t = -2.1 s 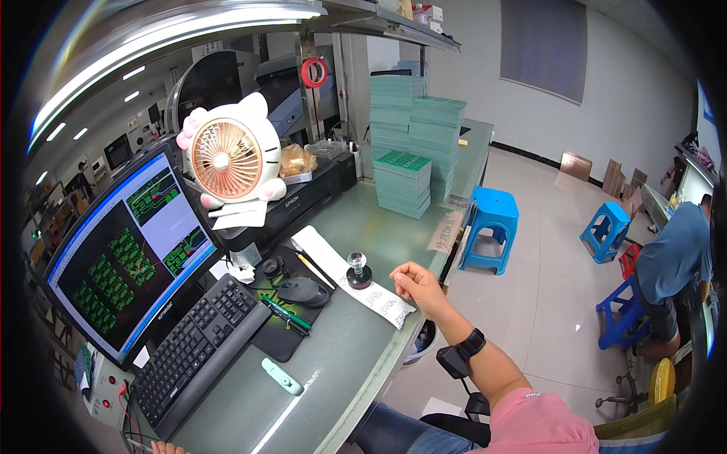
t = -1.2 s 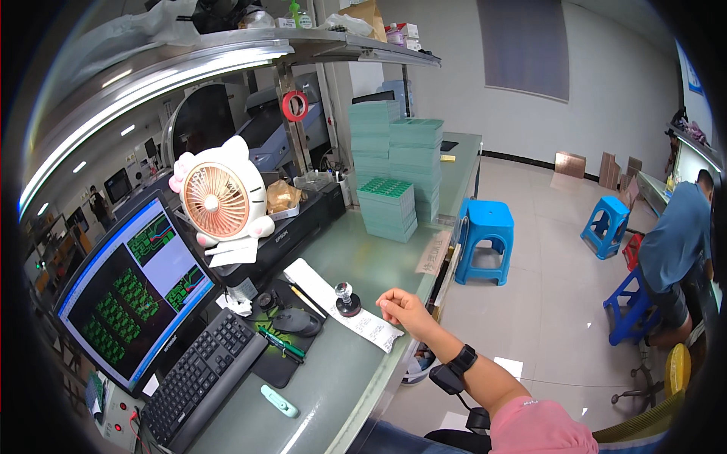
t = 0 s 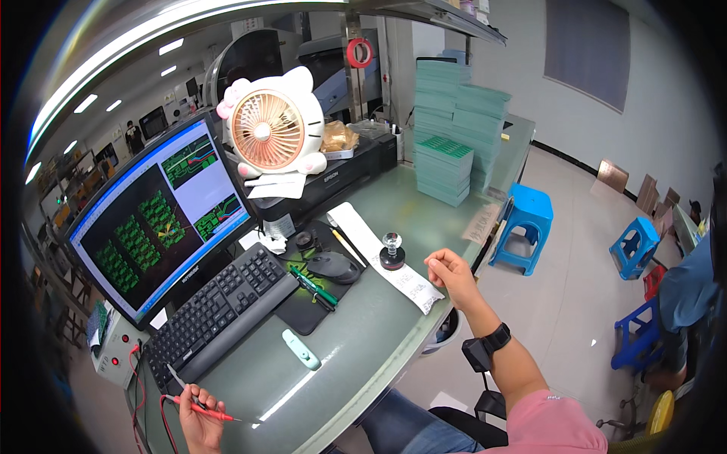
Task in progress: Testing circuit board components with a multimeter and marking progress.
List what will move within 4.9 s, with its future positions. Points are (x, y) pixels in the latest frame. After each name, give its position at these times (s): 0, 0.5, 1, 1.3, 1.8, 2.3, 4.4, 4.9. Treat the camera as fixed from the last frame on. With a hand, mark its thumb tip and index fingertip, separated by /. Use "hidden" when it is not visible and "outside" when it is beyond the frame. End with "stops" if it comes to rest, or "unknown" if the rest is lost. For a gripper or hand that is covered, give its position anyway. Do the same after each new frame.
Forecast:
long white printed paper strip: (379, 259) (379, 259) (387, 259) (387, 259) (369, 230) (365, 206) (375, 255) (375, 255)
right hand: (432, 261)/(427, 263) (425, 216)/(422, 219) (365, 211)/(368, 203) (362, 200)/(359, 191) (363, 151)/(348, 147) (362, 107)/(343, 106) (505, 106)/(506, 95) (503, 90)/(504, 87)

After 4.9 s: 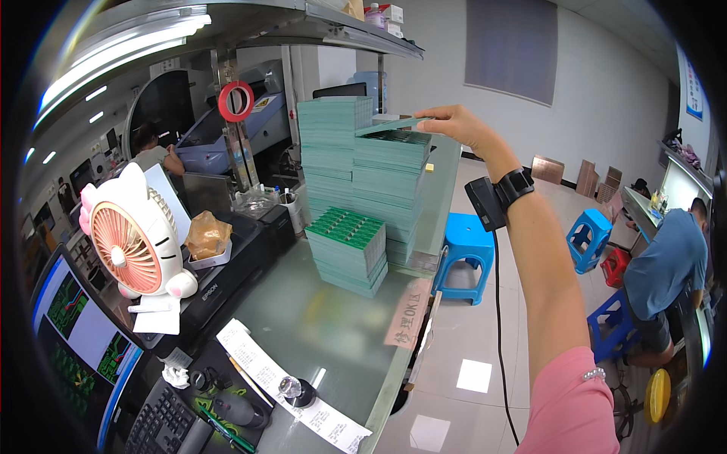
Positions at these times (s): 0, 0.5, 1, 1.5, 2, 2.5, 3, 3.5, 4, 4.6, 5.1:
white craft knife with yellow tip: (250, 381) (250, 381) (250, 381) (250, 381) (250, 381) (250, 381) (250, 381) (250, 381) (250, 381) (255, 385) (264, 344)
green circuit board panel: (390, 124) (409, 94) outside outside outside outside outside outside stops
thin stack of green circuit boards: (390, 127) (406, 101) outside outside outside outside outside outside outside stops
right hand: (418, 128)/(419, 120) (470, 113)/(436, 125) outside outside outside outside outside outside outside (203, 376)/(205, 373) (256, 353)/(247, 331)

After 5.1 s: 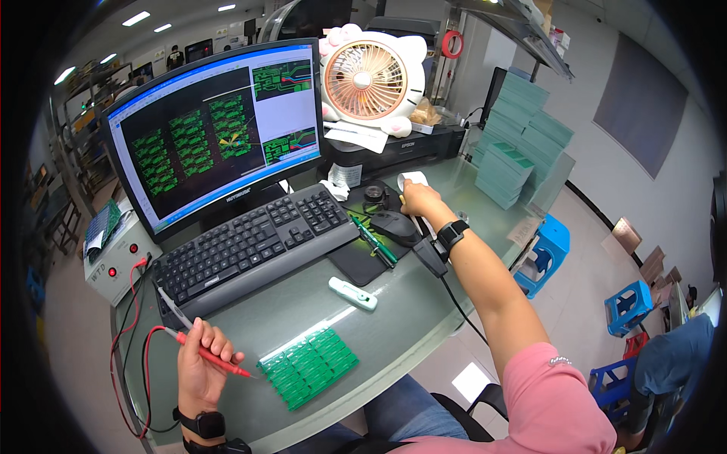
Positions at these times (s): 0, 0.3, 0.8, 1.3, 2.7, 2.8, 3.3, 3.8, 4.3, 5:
long white printed paper strip: (416, 178) (416, 178) (416, 178) (416, 178) (442, 249) (443, 253) (440, 233) stops
round stamp with clear knob: (451, 230) (451, 230) (451, 230) (455, 229) (446, 223) (439, 222) (432, 207) stops
red test probe: (215, 360) (209, 357) (198, 345) (234, 341) stops
gray test probe: (177, 312) (178, 313) (186, 324) (224, 316) stops
white craft knife with yellow tip: (407, 209) (441, 192) (489, 211) (466, 219) (457, 208) (448, 208) (501, 188) (359, 215) (333, 206) (325, 215)
left hand: (194, 317)/(205, 342) (190, 317)/(201, 340) (182, 313)/(199, 338) (350, 354)/(339, 363) unknown
right hand: (406, 207)/(408, 189) (433, 178)/(423, 175) (476, 198)/(468, 200) (448, 230)/(448, 213) (440, 221)/(437, 204) (431, 218)/(430, 202) (479, 169)/(465, 166) (334, 203)/(329, 208) (318, 192)/(321, 194) (309, 204)/(311, 204)

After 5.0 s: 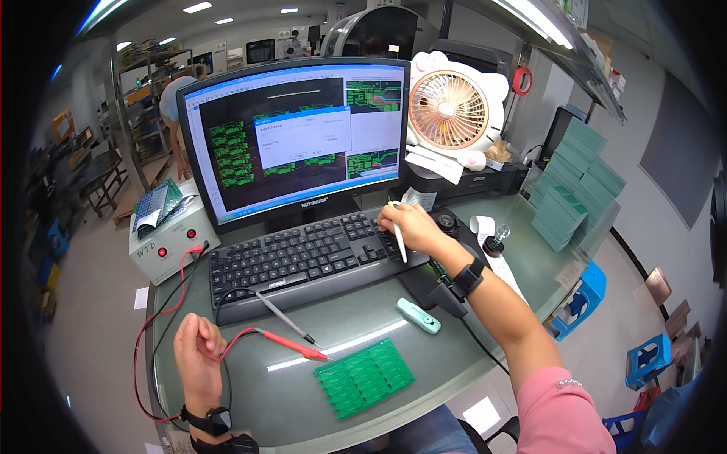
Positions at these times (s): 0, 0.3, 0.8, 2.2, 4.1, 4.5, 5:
red test probe: (294, 346) (294, 346) (307, 349) (239, 383) (256, 321) (266, 322) (221, 313)
gray test probe: (287, 319) (287, 319) (275, 317) (223, 335) (259, 314) (272, 314) (230, 303)
white craft knife with yellow tip: (399, 236) (407, 233) (354, 238) (393, 237) (390, 360) (392, 364) (344, 382)
green circuit board panel: (363, 378) (363, 378) (363, 378) (363, 378) (348, 374) (348, 377) (337, 376)
left hand: (187, 313)/(201, 337) (200, 313)/(210, 336) (302, 343)/(293, 327) (231, 342)/(231, 353) (251, 297)/(278, 293) (270, 303)/(286, 302) (219, 285)/(246, 301)
right hand: (384, 223)/(385, 223) (390, 221)/(392, 219) (340, 237)/(340, 227) (382, 230)/(380, 225) (388, 386)/(357, 343) (388, 391)/(359, 350) (349, 406)/(313, 370)

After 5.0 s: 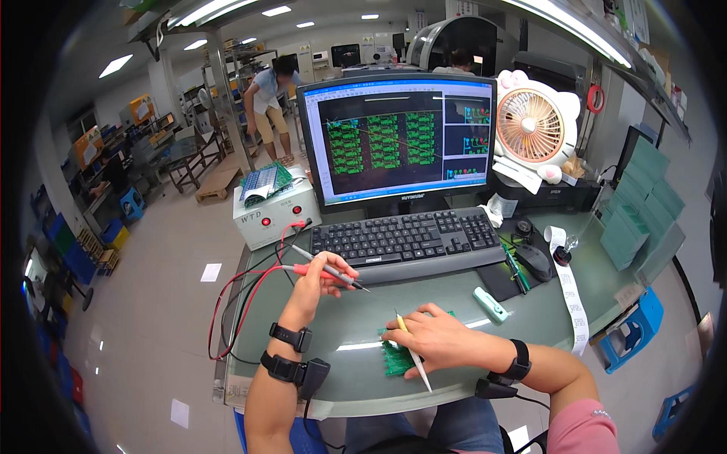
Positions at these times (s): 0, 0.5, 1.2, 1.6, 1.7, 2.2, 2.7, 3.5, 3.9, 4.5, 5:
red test probe: (321, 274) (297, 290) (356, 326) (318, 308) (324, 311) (328, 319) (329, 323) (330, 326) (330, 327) (332, 333) (314, 300)
gray test probe: (328, 269) (316, 297) (380, 338) (405, 300) (420, 301) (413, 322) (416, 323) (417, 323) (417, 324) (408, 315) (299, 275)
white craft knife with yellow tip: (413, 353) (455, 319) (428, 312) (458, 292) (450, 309) (435, 329) (432, 332) (431, 331) (431, 332) (425, 326) (396, 369)
green circuit board panel: (407, 350) (404, 329) (408, 356) stops
left hand: (322, 252)/(343, 269) (311, 273)/(319, 298) (388, 333)/(379, 350) (343, 311)/(334, 304) (345, 314)/(335, 306) (354, 327)/(342, 316) (355, 332)/(343, 314) (355, 335)/(345, 317) (356, 336)/(345, 318) (361, 343)/(379, 317) (330, 292)/(327, 300)
right hand: (411, 377)/(389, 338) (431, 349)/(429, 308) (381, 304)/(381, 312) (409, 295)/(415, 298) (408, 304)/(415, 301) (399, 325)/(408, 324) (397, 329)/(406, 328) (395, 330)/(405, 329) (396, 330)/(406, 329) (388, 324)/(393, 317) (391, 387)/(375, 354)

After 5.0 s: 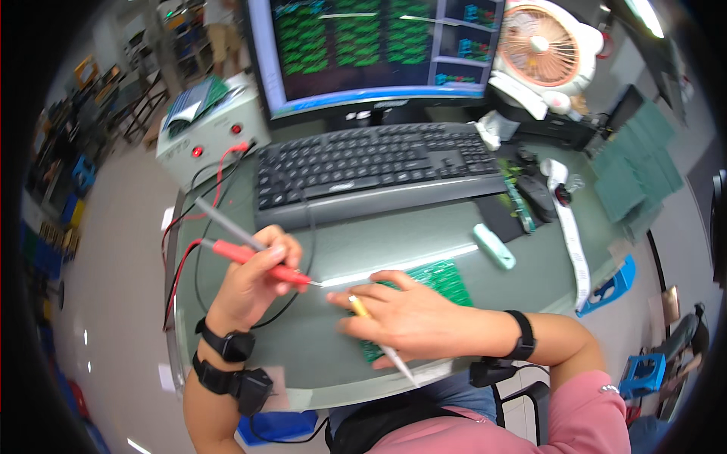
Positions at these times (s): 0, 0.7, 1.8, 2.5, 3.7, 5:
red test probe: (259, 262) (245, 263) (313, 307) stops
white craft knife with yellow tip: (383, 340) (621, 249) (602, 275) (602, 265) (482, 159) (482, 146)
green circuit board panel: (392, 323) (605, 227) stops
left hand: (280, 245)/(277, 257) (259, 246)/(249, 257) (571, 308)/(573, 278) (564, 315)/(568, 282) (295, 210)/(303, 230) (298, 209)/(307, 228)
right hand: (379, 362)/(353, 324) (617, 230)/(625, 233) (593, 263)/(576, 261) (587, 255)/(588, 256) (465, 144)/(467, 144) (474, 131)/(477, 138)

